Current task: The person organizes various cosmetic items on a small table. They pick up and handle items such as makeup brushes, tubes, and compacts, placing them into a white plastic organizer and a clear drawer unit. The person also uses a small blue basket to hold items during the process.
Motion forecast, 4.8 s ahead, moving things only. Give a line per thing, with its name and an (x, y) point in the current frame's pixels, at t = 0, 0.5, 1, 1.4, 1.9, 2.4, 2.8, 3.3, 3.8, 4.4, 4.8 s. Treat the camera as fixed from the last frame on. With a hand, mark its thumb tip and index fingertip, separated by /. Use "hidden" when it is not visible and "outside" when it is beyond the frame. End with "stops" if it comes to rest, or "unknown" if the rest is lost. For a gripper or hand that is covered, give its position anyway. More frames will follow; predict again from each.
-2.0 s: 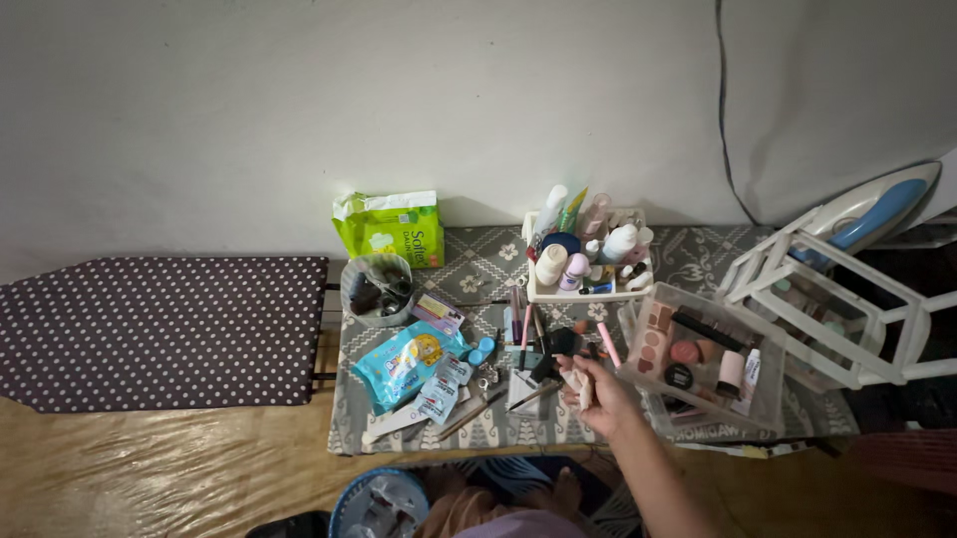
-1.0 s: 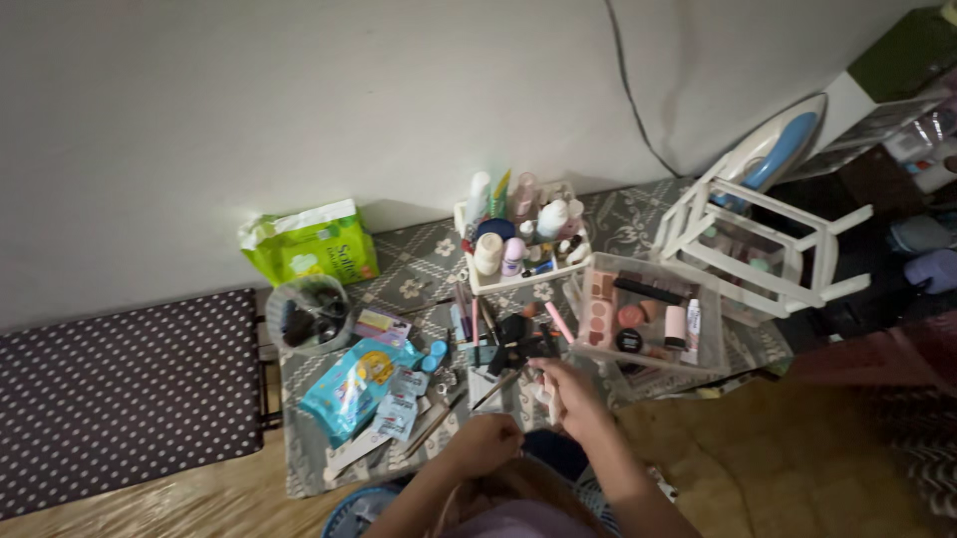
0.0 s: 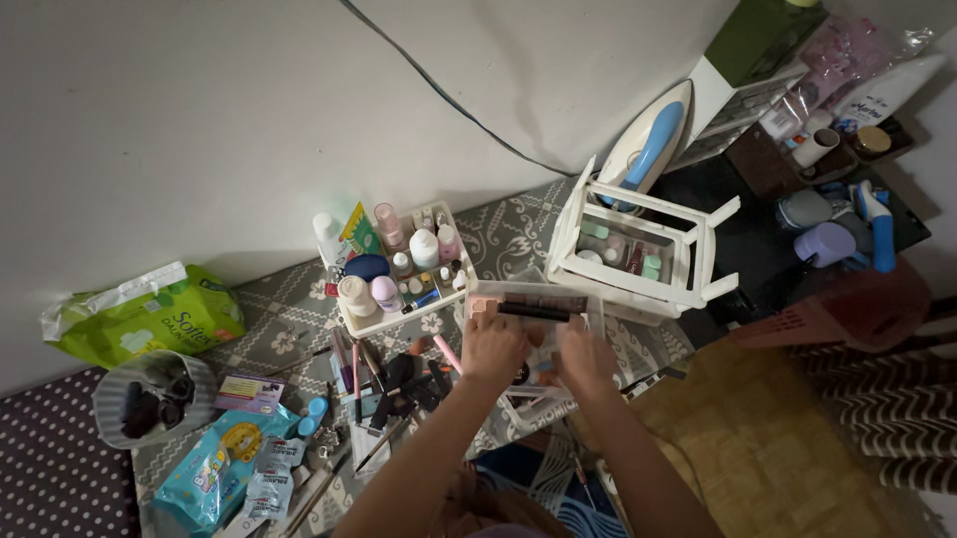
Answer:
pink blush palette: (483, 309) (482, 366) (486, 354) (489, 354) (487, 325) (486, 328) (487, 325) (485, 330) (483, 326) (486, 315) (485, 312)
round black compact: (519, 374) (519, 374) (519, 374) (519, 374) (518, 373) (505, 357) (489, 378) (485, 378) (481, 378) (583, 330) (571, 343)
left hand: (521, 345)/(509, 326) (499, 308)/(492, 302) (481, 300)/(474, 274) (487, 333)/(477, 306) (492, 364)/(492, 351) (480, 365)/(479, 356) (487, 361)/(482, 351) (486, 384)/(489, 371) (482, 354)/(478, 335) (500, 356)/(502, 336) (522, 341)/(524, 327)
right hand: (559, 350)/(576, 326) (552, 355)/(569, 338) (489, 362)/(485, 334) (498, 354)/(499, 315) (523, 385)/(516, 355) (511, 360)/(523, 348) (504, 358)/(499, 354) (503, 368)/(500, 360) (488, 373)/(491, 356) (591, 328)/(584, 319) (579, 331)/(566, 330)

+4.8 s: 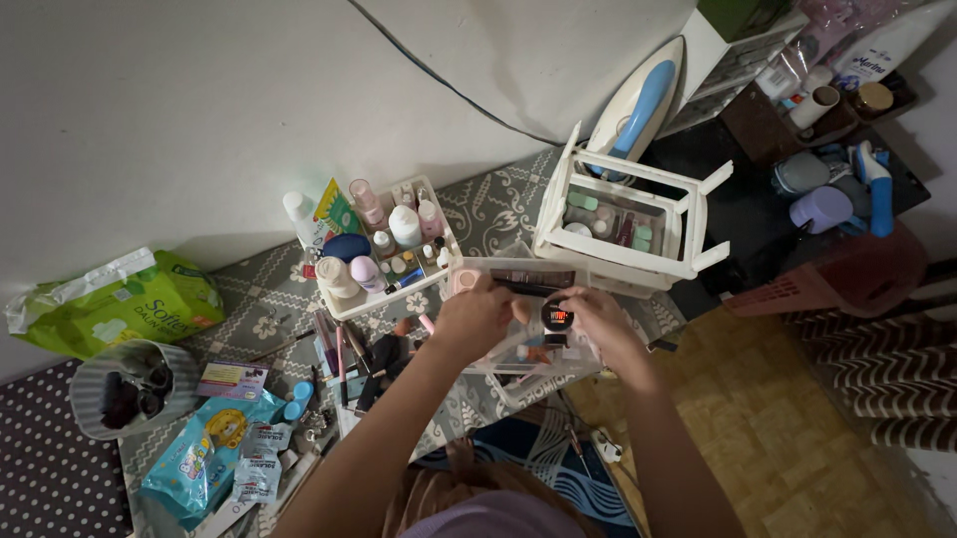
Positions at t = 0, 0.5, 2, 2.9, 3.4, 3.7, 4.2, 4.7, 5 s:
pink blush palette: (468, 287) (467, 298) (471, 336) (465, 304) (466, 313) (466, 314) (466, 317) (464, 302) (464, 302)
round black compact: (556, 315) (534, 340) (504, 318) (465, 350) stops
chunky pale pink makeup stick: hidden hidden hidden hidden (552, 310) (511, 310) (459, 293) (433, 297) (431, 301)
left hand: (507, 315)/(509, 301) (471, 359)/(465, 352) (477, 292)/(476, 275) (463, 319)/(464, 308) (450, 322)/(452, 313) (508, 321)/(502, 294) (463, 295)/(467, 290) (438, 298)/(441, 294) (436, 304)/(440, 294)
right hand: (566, 303)/(552, 303) (529, 328)/(534, 320) (502, 323)/(512, 307) (534, 321)/(549, 314) (550, 330)/(566, 322) (516, 335)/(514, 320) (546, 349)/(546, 351) (487, 332)/(497, 331) (480, 329)/(478, 325)

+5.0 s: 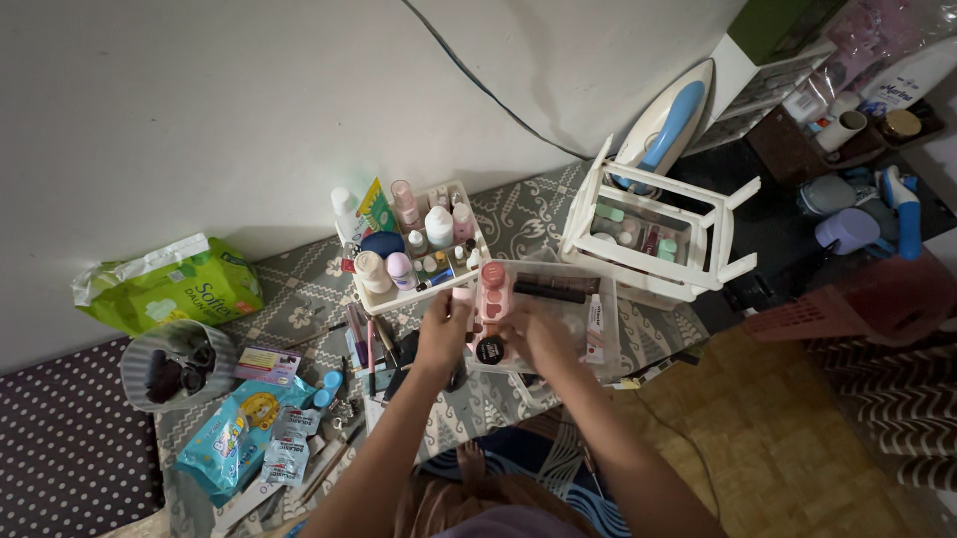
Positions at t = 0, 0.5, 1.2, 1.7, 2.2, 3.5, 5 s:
long black makeup case: (550, 293) (550, 293) (541, 285) (542, 286) (567, 304) (535, 322) (535, 322)
brown eyeshadow palette: (559, 282) (559, 282) (543, 276) (549, 289) (554, 302) hidden (524, 298)
left hand: (464, 303)/(467, 294) (491, 306)/(483, 293) (493, 313)/(491, 303) (511, 328)/(515, 322) (531, 321)/(527, 307) (532, 297)/(518, 287) (550, 325)/(534, 311)
right hand: (504, 331)/(503, 327) (582, 330)/(581, 330) (567, 291)/(561, 278) (562, 289)/(564, 282) (548, 311)/(551, 316) (563, 328)/(573, 324) (595, 299)/(592, 293)

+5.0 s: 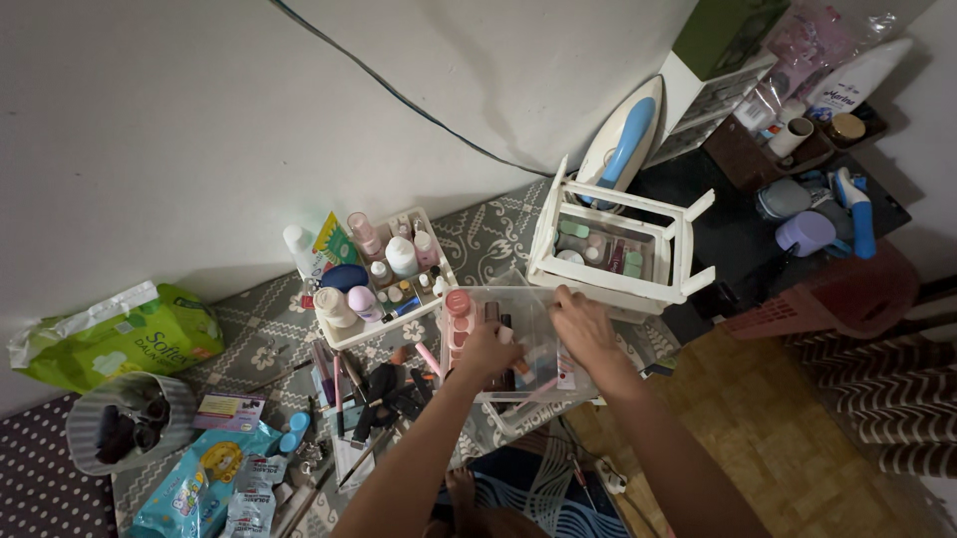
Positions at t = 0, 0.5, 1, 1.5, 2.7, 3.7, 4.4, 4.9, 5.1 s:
crumpled white wipe: hidden hidden hidden hidden (411, 402) (344, 416) (319, 422) (324, 423) (347, 419)
chunky pale pink makeup stick: hidden hidden hidden (526, 371) (503, 375) stops
pink makeup pencil with black cap: (338, 393) (338, 393) (338, 393) (338, 393) (340, 386) (324, 424) (297, 401) (309, 410) (306, 419)
left hand: (522, 349)/(506, 336) (532, 335)/(525, 335) (534, 348)/(531, 340) (516, 341)/(520, 335) (348, 419)/(333, 416) (328, 464)/(330, 454) (315, 457)/(317, 454) (318, 460)/(321, 455) (294, 458)/(292, 455)
right hand: (564, 320)/(561, 314) (526, 357)/(535, 347) (544, 352)/(556, 353) (545, 362)/(549, 366) (410, 380)/(405, 361) (331, 384)/(328, 390) (314, 420)/(312, 418) (314, 418)/(328, 383) (319, 400)/(324, 362)

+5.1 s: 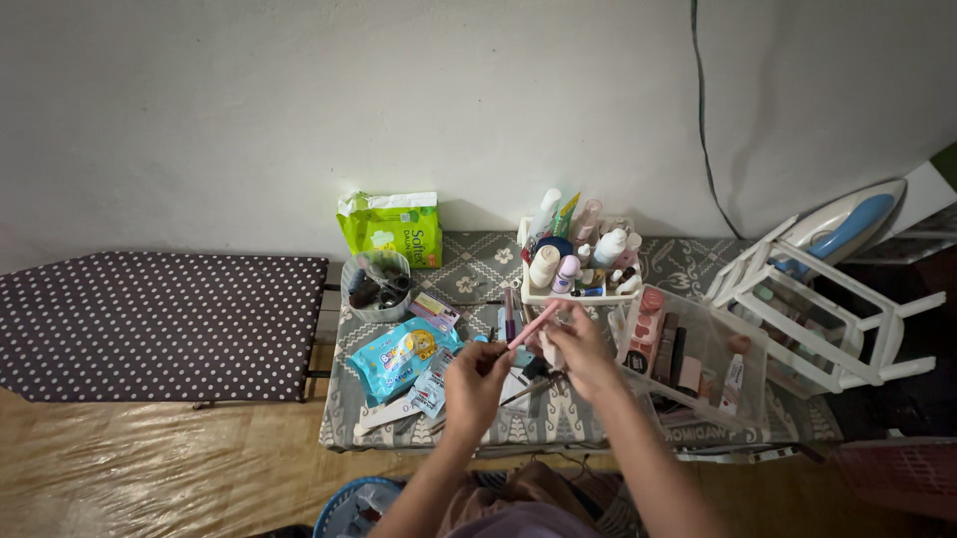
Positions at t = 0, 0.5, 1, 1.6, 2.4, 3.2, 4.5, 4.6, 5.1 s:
crumpled white wipe: (550, 348) (573, 339) (553, 338) (545, 320) (533, 296) (542, 317) (756, 431) (760, 435) (757, 417)
pink makeup pencil with black cap: (529, 330) (533, 323) (478, 320) (497, 299) (541, 318) (529, 347) (695, 372) (695, 383) (711, 385)
left hand: (515, 353)/(506, 352) (509, 335)/(507, 330) (468, 309)/(484, 299) (488, 314)/(510, 328) (540, 341)/(537, 312) (521, 333)/(529, 334) (694, 379)/(686, 378) (692, 384)/(682, 383) (696, 386)/(687, 369)
right hand: (543, 321)/(545, 298) (562, 308)/(549, 312) (558, 317)/(542, 298) (514, 346)/(503, 325) (545, 293)/(553, 270) (562, 299)/(541, 303) (774, 423)/(761, 416) (778, 425)/(765, 418) (769, 404)/(756, 396)

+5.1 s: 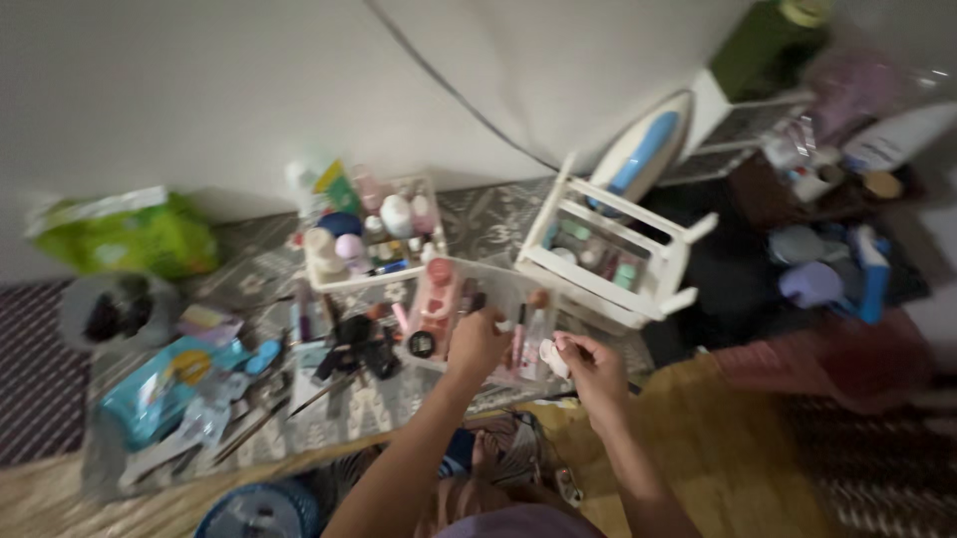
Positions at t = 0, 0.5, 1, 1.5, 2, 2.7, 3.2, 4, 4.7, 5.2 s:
crumpled white wipe: (553, 356) (433, 350) (379, 365) (330, 351) (341, 319) (354, 330) hidden hidden hidden (324, 341)
mauve and purple makeup tubes: (302, 317) (302, 317) (299, 316) (307, 320) (325, 369) (351, 364) (251, 393) (210, 368) (189, 362) hidden
left hand: (507, 336)/(500, 319) (324, 374)/(317, 370) (319, 335)/(308, 332) (332, 341)/(329, 324) (338, 396)/(355, 373) (367, 380)/(369, 363) (264, 399)/(266, 382) (251, 379)/(273, 364) (210, 363)/(232, 354) (317, 360)/(313, 349)
right hand: (560, 342)/(555, 334) (432, 355)/(437, 337) (386, 362)/(386, 356) (328, 355)/(328, 338) (353, 309)/(350, 313) (370, 330)/(361, 312) (374, 316)/(369, 302) (218, 393)/(243, 342) (272, 389)/(267, 393) (324, 354)/(329, 337)

